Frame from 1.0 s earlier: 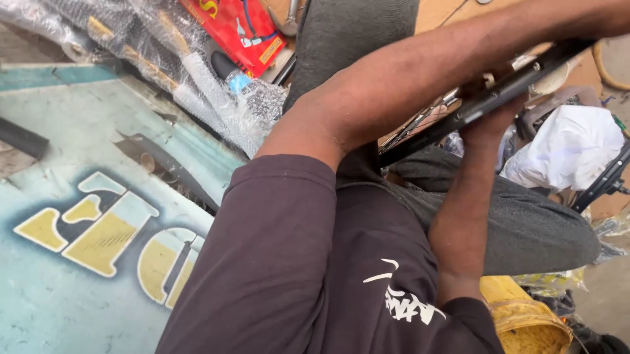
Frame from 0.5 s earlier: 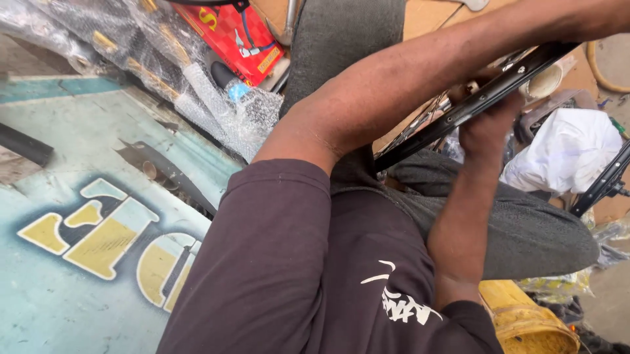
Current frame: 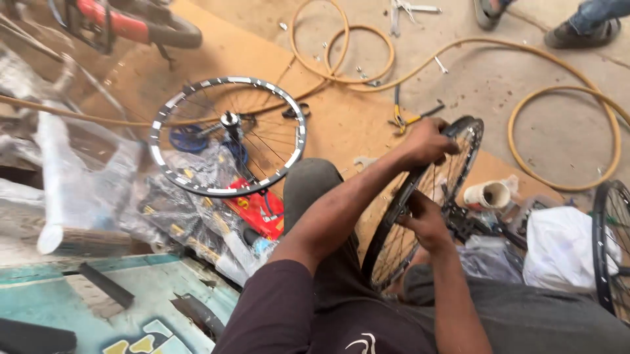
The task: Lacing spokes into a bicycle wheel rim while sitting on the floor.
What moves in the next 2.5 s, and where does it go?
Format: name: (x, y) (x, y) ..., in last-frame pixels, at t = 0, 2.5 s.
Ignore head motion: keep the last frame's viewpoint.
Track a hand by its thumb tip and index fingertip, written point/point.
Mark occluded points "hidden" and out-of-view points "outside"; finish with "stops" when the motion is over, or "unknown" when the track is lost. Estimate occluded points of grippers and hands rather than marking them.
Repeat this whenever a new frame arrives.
left hand: (457, 148)/(452, 138) (467, 127)/(458, 124)
right hand: (398, 211)/(395, 199) (410, 190)/(416, 183)

